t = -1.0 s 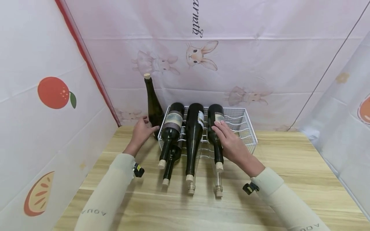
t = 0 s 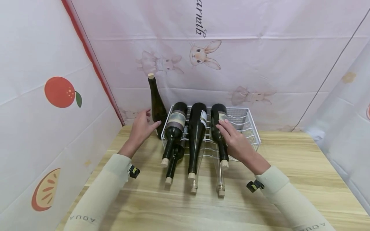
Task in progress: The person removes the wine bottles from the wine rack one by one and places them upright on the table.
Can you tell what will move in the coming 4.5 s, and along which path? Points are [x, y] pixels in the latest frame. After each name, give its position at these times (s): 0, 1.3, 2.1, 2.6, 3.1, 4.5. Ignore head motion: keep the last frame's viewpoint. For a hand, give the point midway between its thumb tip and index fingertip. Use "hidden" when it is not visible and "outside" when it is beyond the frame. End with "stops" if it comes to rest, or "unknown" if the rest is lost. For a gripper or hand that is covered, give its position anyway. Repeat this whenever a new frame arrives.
green shouldered wine bottle with purple label: [220, 127] [223, 125] [225, 121] [227, 119] [228, 118] [224, 119]
left hand: [153, 115] [161, 113] [167, 113] [171, 114] [176, 115] [192, 118]
right hand: [221, 132] [221, 129] [224, 123] [226, 121] [227, 120] [223, 119]

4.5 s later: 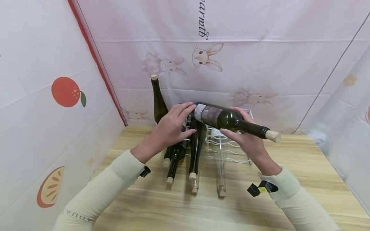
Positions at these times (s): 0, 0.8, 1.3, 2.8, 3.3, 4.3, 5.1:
green shouldered wine bottle with purple label: [224, 119] [219, 120] [216, 122] [208, 123] [201, 119] [173, 108] [153, 104]
left hand: [193, 118] [198, 120] [203, 124] [199, 123] [193, 119] [168, 112] [149, 110]
right hand: [224, 120] [218, 120] [215, 122] [209, 125] [207, 127] [203, 137] [197, 143]

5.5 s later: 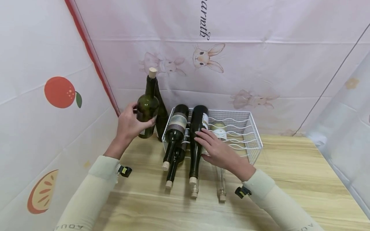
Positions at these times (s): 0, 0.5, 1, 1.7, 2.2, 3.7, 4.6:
green shouldered wine bottle with purple label: [147, 108] [141, 112] [141, 116] [143, 118] [142, 118] stops
left hand: [144, 112] [140, 116] [139, 118] [141, 120] [140, 119] [139, 122] [134, 121]
right hand: [195, 147] [194, 146] [192, 139] stops

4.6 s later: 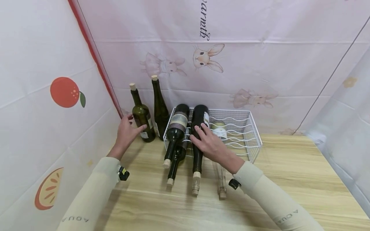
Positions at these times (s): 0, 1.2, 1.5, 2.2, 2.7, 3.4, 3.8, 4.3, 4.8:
tall tapered dark green wine bottle: [199, 132] [202, 131] [203, 129] [205, 128] [208, 128] [210, 125] stops
left hand: [136, 120] [136, 116] [137, 115] [146, 113] [153, 111] [163, 114] [168, 117] [175, 121] [182, 123]
right hand: [193, 137] [198, 134] [198, 133] [201, 130] [202, 131] [205, 126] [206, 125] [208, 124] [208, 122]

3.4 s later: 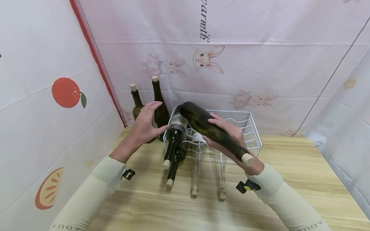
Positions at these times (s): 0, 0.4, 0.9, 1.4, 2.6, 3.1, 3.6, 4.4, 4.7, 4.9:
tall tapered dark green wine bottle: [209, 127] [211, 127] [212, 126] [212, 125] [209, 126] [207, 126] [206, 127] [204, 126] [201, 123] [198, 122]
left hand: [163, 115] [168, 118] [175, 122] [181, 125] [192, 128] [193, 128] [192, 127] [190, 126] [186, 124] [183, 123]
right hand: [205, 127] [206, 126] [208, 125] [208, 124] [208, 123] [207, 124] [206, 123] [204, 122] [201, 122] [198, 121]

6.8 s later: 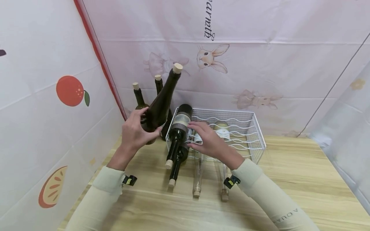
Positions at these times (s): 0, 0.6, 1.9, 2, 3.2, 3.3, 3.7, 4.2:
tall tapered dark green wine bottle: [159, 109] [145, 114] [129, 122] [129, 122] [124, 121] stops
left hand: [152, 118] [140, 121] [127, 128] [127, 128] [122, 127] stops
right hand: [185, 135] [180, 137] [177, 136] [176, 136] [172, 132] stops

